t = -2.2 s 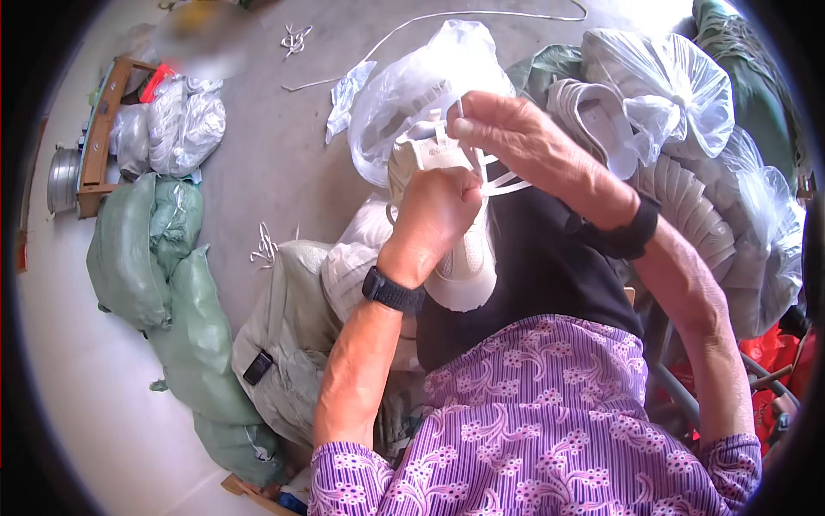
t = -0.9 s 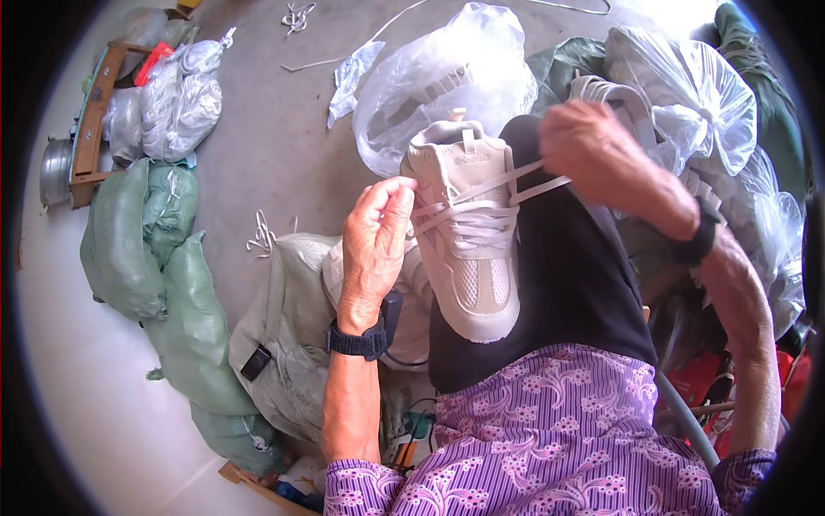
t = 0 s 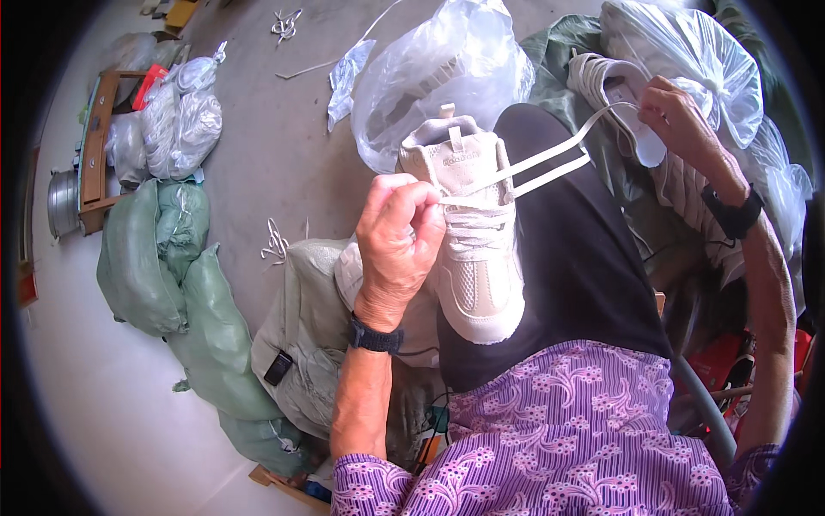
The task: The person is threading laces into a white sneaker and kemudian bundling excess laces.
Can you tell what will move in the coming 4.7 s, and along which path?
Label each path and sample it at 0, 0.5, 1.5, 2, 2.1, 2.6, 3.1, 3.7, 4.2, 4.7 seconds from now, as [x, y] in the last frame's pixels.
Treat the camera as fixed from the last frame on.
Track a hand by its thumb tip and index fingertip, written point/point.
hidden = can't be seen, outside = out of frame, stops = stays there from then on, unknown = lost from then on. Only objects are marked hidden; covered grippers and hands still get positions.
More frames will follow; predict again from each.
white sneaker: [469, 226] [469, 226] [464, 235] [425, 268] [465, 227] [441, 257] [456, 237] [463, 233] [455, 238] [467, 235]
white shoelace: [477, 201] [477, 204] [468, 218] [431, 251] [477, 207] [452, 234] [465, 223] [463, 220] [456, 216] [477, 222]
left hand: [430, 208]/[428, 200] [421, 222]/[416, 216] [434, 169]/[446, 170] [147, 322]/[148, 305] [150, 347]/[149, 337] [175, 380]/[177, 373] [356, 208]/[354, 195] [398, 203]/[399, 202] [425, 197]/[425, 198] [442, 203]/[437, 204]
right hand: [638, 112]/[644, 109] [653, 68]/[658, 69] [562, 144]/[545, 109] [742, 167]/[731, 132] unknown

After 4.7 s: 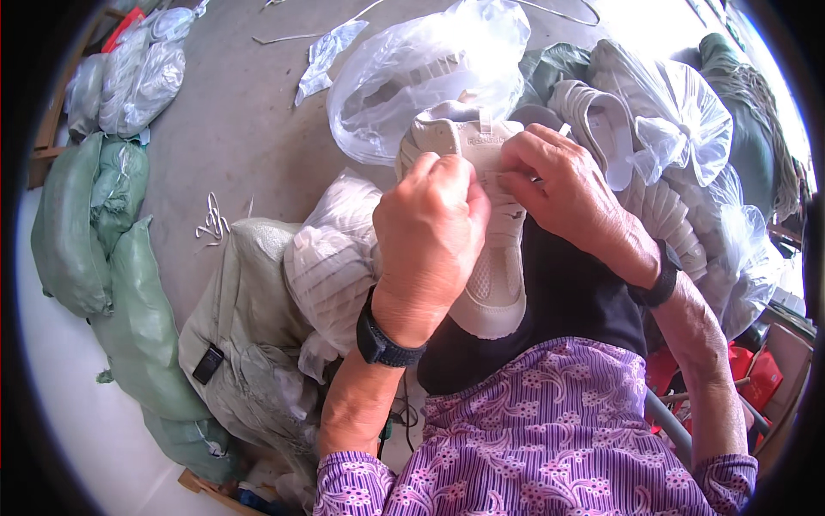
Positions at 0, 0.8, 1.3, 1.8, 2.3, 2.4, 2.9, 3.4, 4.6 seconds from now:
white sneaker: [487, 222] [484, 223] [482, 223] [477, 225] [478, 223] [478, 223] [479, 225] [474, 221] [440, 231]
white shoelace: [500, 209] [497, 210] [493, 205] [495, 197] [497, 199] [492, 203] [493, 214] [481, 209] [447, 200]
left hand: [468, 183]/[464, 182] [471, 186]/[475, 180] [464, 178]/[463, 171] [465, 169]/[463, 162] [472, 185]/[471, 190] [468, 180]/[467, 186] [472, 181]/[469, 179] [452, 185]/[442, 185] [266, 153]/[263, 151]
right hand: [513, 175]/[519, 164] [512, 183]/[518, 175] [507, 178]/[510, 170] [550, 210]/[552, 207] [546, 194]/[550, 190] [528, 177]/[534, 174] [511, 188]/[514, 186] [508, 194]/[513, 194] [620, 154]/[622, 151]

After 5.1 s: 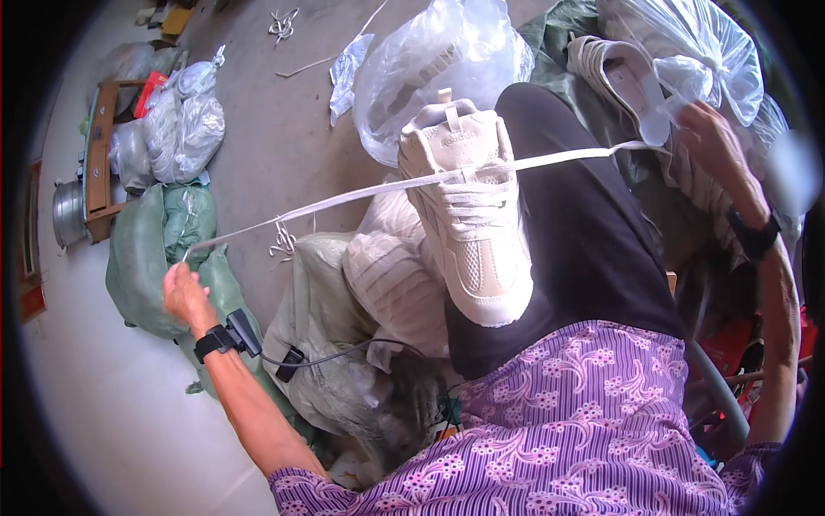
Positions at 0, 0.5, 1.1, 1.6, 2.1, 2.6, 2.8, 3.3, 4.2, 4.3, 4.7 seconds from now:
white sneaker: [472, 212] [440, 220] stops
white shoelace: [474, 181] [444, 200] [440, 202] [441, 201] [434, 203] [444, 207] stops
left hand: [179, 265]/[180, 264] [416, 191]/[417, 179] [387, 172]/[385, 173] [402, 190]/[404, 193] [394, 178]/[393, 182] [422, 195]/[437, 233] [428, 206]/[420, 230] [404, 196]/[400, 196] [417, 198]/[419, 178] [420, 198]/[419, 181] [422, 191]/[417, 190]
right hand: [677, 135]/[680, 129] [487, 192]/[496, 189] [496, 210]/[499, 204] [493, 208]/[475, 194] [500, 219]/[475, 194] [498, 225]/[482, 200] [496, 226]/[481, 204] [509, 228]/[485, 200] [469, 186]/[470, 179] stops

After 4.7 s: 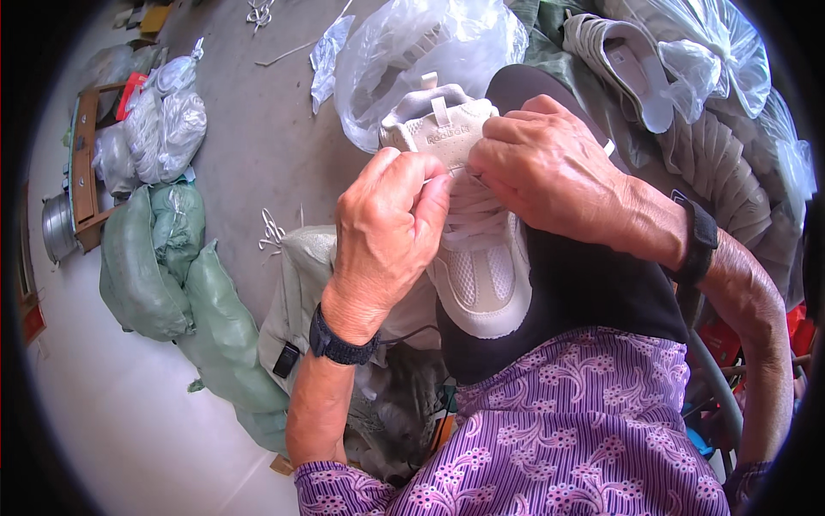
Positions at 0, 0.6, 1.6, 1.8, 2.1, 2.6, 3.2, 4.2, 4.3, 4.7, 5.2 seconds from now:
white sneaker: [464, 214] [460, 213] [454, 207] [507, 222] [460, 205] [464, 210] stops
white shoelace: [467, 196] [460, 190] [455, 179] [510, 189] [461, 178] [452, 180] [461, 187] [458, 192] [459, 193] [465, 191] [467, 191]
left hand: [439, 178]/[434, 177] [411, 159]/[409, 181] [159, 362]/[180, 372] [137, 410]/[149, 407] [170, 378]/[181, 381] [280, 300]/[287, 296] [340, 218]/[358, 218] [394, 191]/[408, 208] [398, 192]/[412, 210] [404, 198]/[409, 224] [410, 164]/[414, 196]
right hand: [501, 173]/[500, 165] [514, 164]/[513, 147] [788, 307]/[787, 298] [742, 187]/[738, 175] [560, 147]/[566, 143] [532, 157]/[541, 153] [531, 156]/[539, 152] [514, 160]/[522, 158] [515, 159]/[523, 158] [520, 160]/[528, 157] [524, 154]/[527, 148]

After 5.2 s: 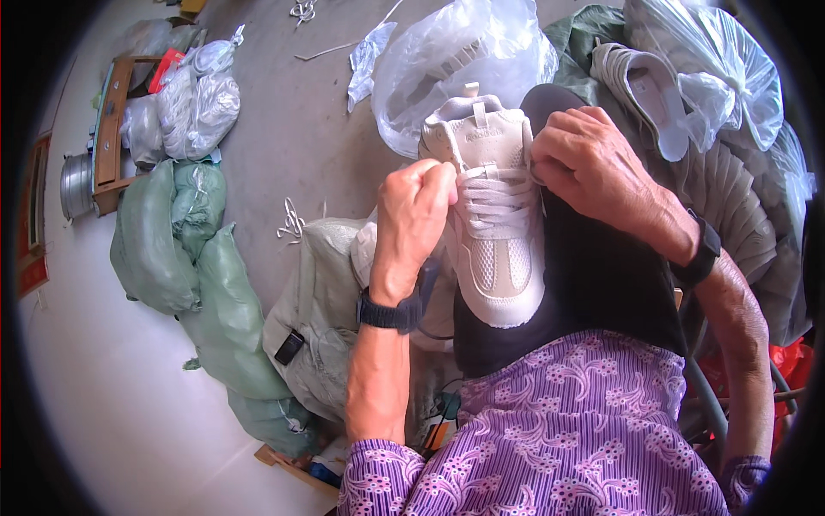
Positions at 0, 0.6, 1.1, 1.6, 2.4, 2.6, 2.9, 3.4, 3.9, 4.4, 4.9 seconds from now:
white shoelace: [494, 191] [496, 203] [488, 181] [483, 178] [498, 174] [483, 184] [501, 180] [493, 185] [492, 184] [493, 181] [513, 177]
left hand: [445, 161]/[445, 191] [452, 170]/[455, 194] [348, 201]/[364, 183] [279, 218]/[275, 183] [455, 177]/[458, 160] [440, 187]/[442, 178] [460, 191]/[463, 186] [451, 177]/[446, 165] [444, 178]/[442, 171] [440, 183]/[442, 173] [487, 161]/[488, 153]
right hand: [547, 163]/[550, 158] [468, 162]/[462, 161] [571, 110]/[572, 109] [513, 129]/[513, 121] [675, 102]/[673, 91] [593, 111]/[590, 101] [551, 133]/[548, 121] [534, 138]/[538, 134] [539, 128]/[548, 128] [547, 97]/[551, 93] [554, 157]/[558, 156]

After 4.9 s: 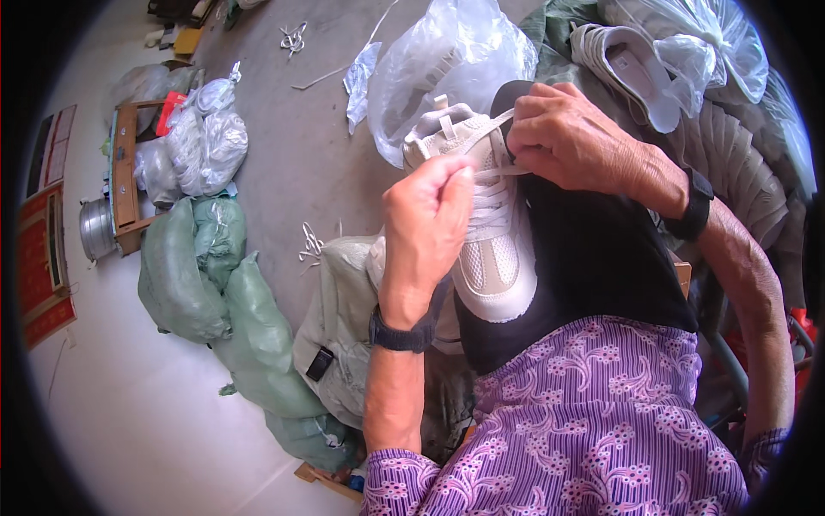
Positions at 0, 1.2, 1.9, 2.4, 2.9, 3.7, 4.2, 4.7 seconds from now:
white shoelace: [490, 178] [491, 128] [518, 168] [530, 154] [520, 147] [481, 205] [481, 167] [485, 164]
left hand: [459, 167]/[463, 159] [483, 159]/[488, 160] [495, 177]/[493, 165] [509, 170]/[511, 168] [498, 147]/[500, 151] [521, 162]/[511, 154] [411, 141]/[426, 146] [283, 195]/[297, 179]
right hand: [528, 151]/[533, 149] [522, 154]/[520, 152] [486, 128]/[481, 114] [518, 98]/[515, 122] unknown

